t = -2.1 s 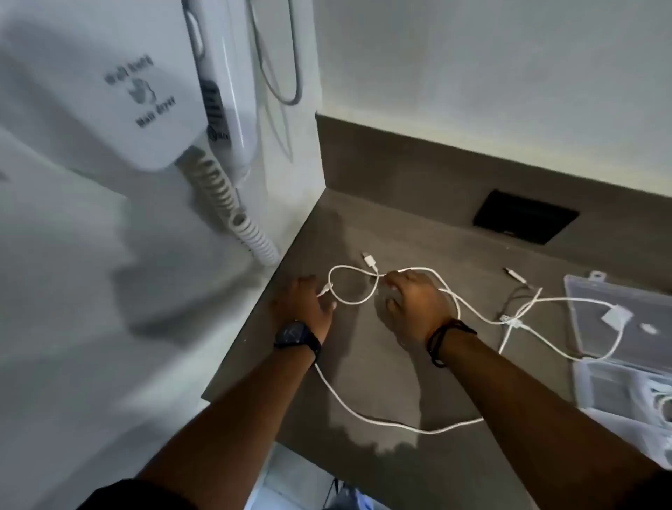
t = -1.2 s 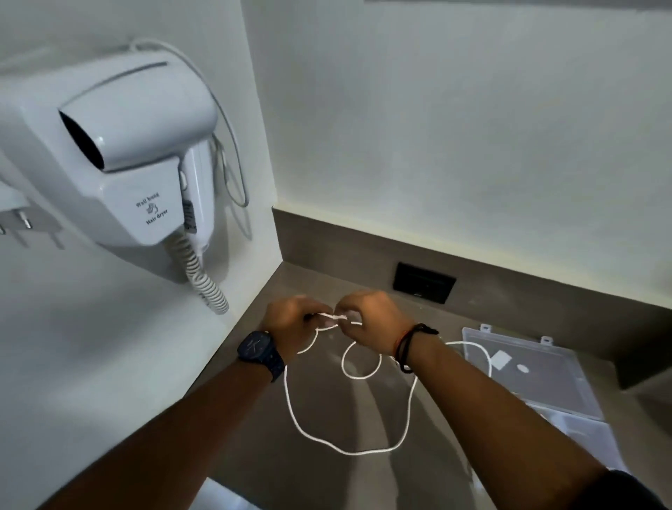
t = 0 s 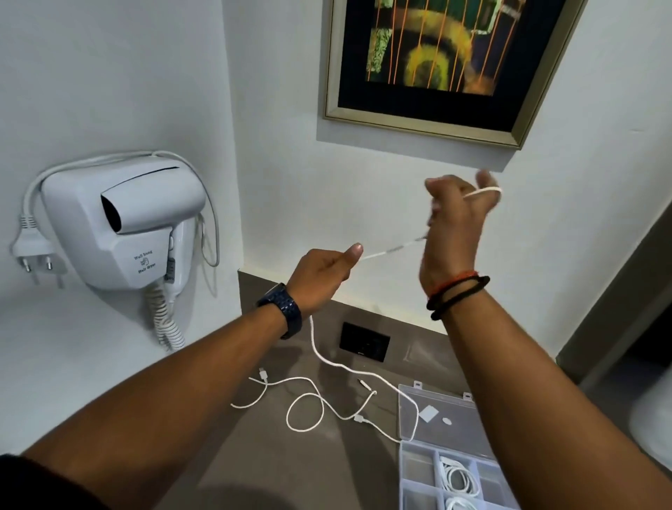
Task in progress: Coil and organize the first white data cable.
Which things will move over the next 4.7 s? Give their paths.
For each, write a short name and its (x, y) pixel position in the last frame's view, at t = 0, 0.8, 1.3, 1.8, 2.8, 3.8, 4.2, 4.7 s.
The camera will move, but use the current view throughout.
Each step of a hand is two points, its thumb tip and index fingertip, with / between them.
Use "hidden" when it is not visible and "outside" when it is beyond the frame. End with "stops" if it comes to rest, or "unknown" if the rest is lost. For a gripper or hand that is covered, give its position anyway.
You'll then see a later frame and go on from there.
white USB data cable: (336, 347) (332, 271) (329, 262) (350, 260) (354, 234) (401, 225) (407, 230) (389, 253)
left hand: (361, 245)/(329, 277) (355, 228)/(324, 267) (332, 201)/(300, 240) (328, 207)/(300, 253) (342, 187)/(350, 229) (383, 234)/(400, 231) (396, 254)/(408, 246) (375, 250)/(380, 236)
right hand: (429, 183)/(458, 177) (438, 129)/(427, 125) (334, 239)/(363, 311) (359, 231)/(395, 284) (368, 197)/(402, 244) (428, 192)/(457, 238) (421, 209)/(449, 251) (417, 218)/(400, 249)

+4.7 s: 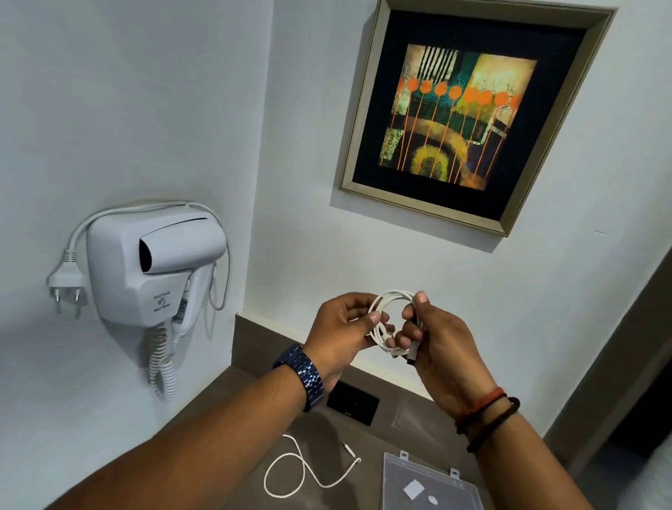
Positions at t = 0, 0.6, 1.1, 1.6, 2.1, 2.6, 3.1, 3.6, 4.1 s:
white USB data cable: (394, 322) (387, 325) (388, 334) (399, 345) (392, 325) (396, 326) (386, 336) (389, 347) (412, 361)
left hand: (377, 315)/(383, 302) (365, 320)/(337, 278) (366, 317)/(354, 278) (357, 333)/(366, 321) (357, 323)/(362, 314) (400, 321)/(396, 317) (375, 328)/(390, 331) (385, 338)/(393, 338) (391, 366)/(383, 364)
right hand: (418, 291)/(401, 317) (396, 306)/(381, 315) (398, 311)/(379, 323) (407, 317)/(397, 330) (410, 300)/(391, 312) (416, 305)/(393, 311) (396, 320)/(387, 333) (397, 333)/(388, 346) (417, 338)/(409, 342)

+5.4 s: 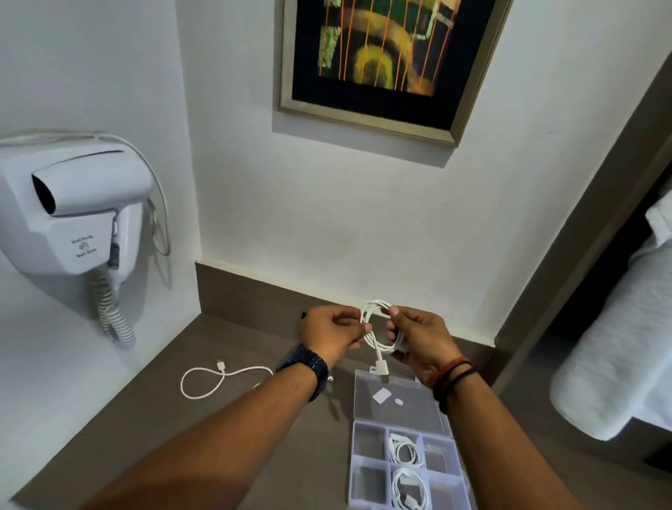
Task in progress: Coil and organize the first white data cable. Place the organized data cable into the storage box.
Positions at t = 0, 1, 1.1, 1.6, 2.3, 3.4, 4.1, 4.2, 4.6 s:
white USB data cable: (380, 329) (370, 458) (369, 462) (359, 485) (370, 485) (360, 477) stops
left hand: (372, 329)/(364, 318) (367, 468)/(353, 468) (364, 474)/(349, 463) (360, 474)/(354, 470) (366, 499)/(353, 472) (357, 486)/(342, 465) (356, 485)/(341, 464) (354, 485)/(339, 465) (351, 482)/(337, 462)
right hand: (388, 309)/(379, 313) (384, 451)/(377, 447) (382, 456)/(375, 451) (376, 476)/(371, 474) (378, 482)/(383, 475) (373, 468)/(372, 469) (367, 479)/(363, 475) (364, 478)/(362, 479) (370, 499)/(365, 484)

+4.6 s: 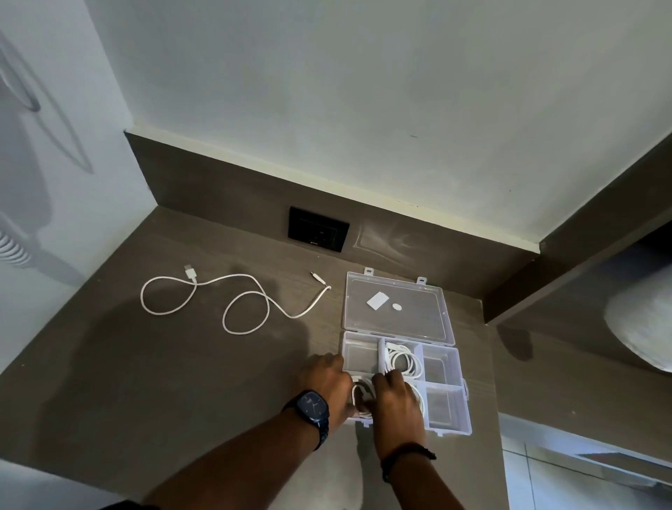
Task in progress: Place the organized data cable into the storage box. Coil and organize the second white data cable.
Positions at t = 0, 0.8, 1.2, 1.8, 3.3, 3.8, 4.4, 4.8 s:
white USB data cable: (239, 298) (239, 298) (236, 290) (311, 230) outside (377, 112) outside hidden
left hand: (354, 403)/(338, 380) (346, 369)/(338, 349) (301, 311)/(293, 311) (302, 190)/(285, 229) outside/(208, 35) outside outside/(219, 105) outside/(223, 69)
right hand: (375, 418)/(370, 404) (364, 398)/(372, 378) (348, 327)/(352, 315) (347, 258)/(350, 276) unknown

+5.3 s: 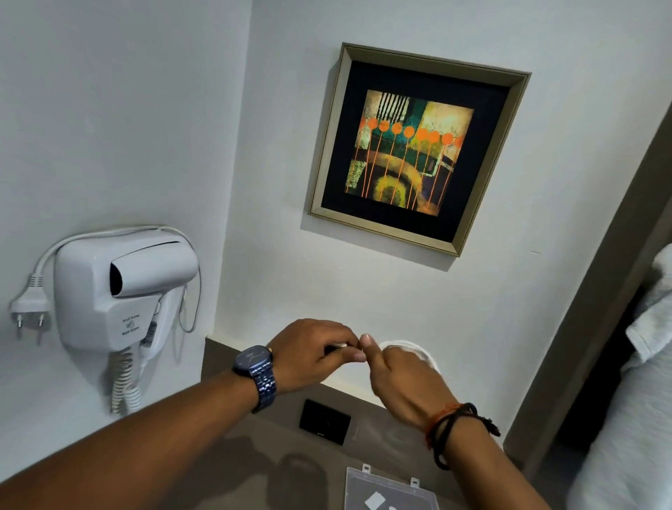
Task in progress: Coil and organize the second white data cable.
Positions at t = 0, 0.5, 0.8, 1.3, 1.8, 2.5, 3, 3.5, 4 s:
white USB data cable: (407, 354) (380, 354) (386, 354) (384, 360) (376, 365) (370, 373) (365, 372) (374, 377) (373, 387)
left hand: (365, 350)/(355, 352) (365, 333)/(381, 308) (374, 335)/(387, 320) (373, 347)/(395, 341) (372, 352)/(385, 340) (369, 355)/(373, 358) (362, 351)/(365, 343) (370, 359)/(362, 355) (341, 348)/(334, 349)
right hand: (364, 334)/(381, 387) (387, 338)/(401, 366) (394, 336)/(413, 366) (395, 337)/(409, 368) (397, 330)/(379, 360) (387, 333)/(376, 372) (381, 337)/(372, 369) (385, 342)/(378, 374) (374, 352)/(370, 378)

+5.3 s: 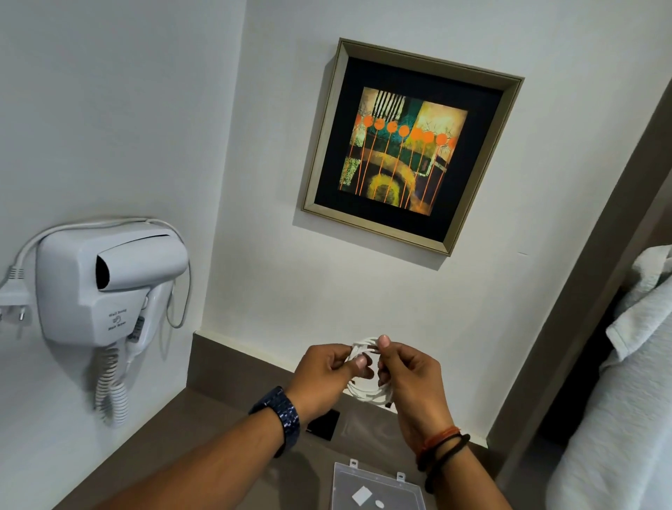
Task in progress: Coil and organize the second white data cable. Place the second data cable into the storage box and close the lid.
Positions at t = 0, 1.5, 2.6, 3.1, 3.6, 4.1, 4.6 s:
white USB data cable: (369, 373) (359, 468) outside outside outside outside outside
left hand: (365, 357)/(375, 359) (342, 458)/(346, 445) outside outside outside outside outside
right hand: (381, 337)/(368, 359) (363, 451)/(367, 441) outside outside outside outside outside

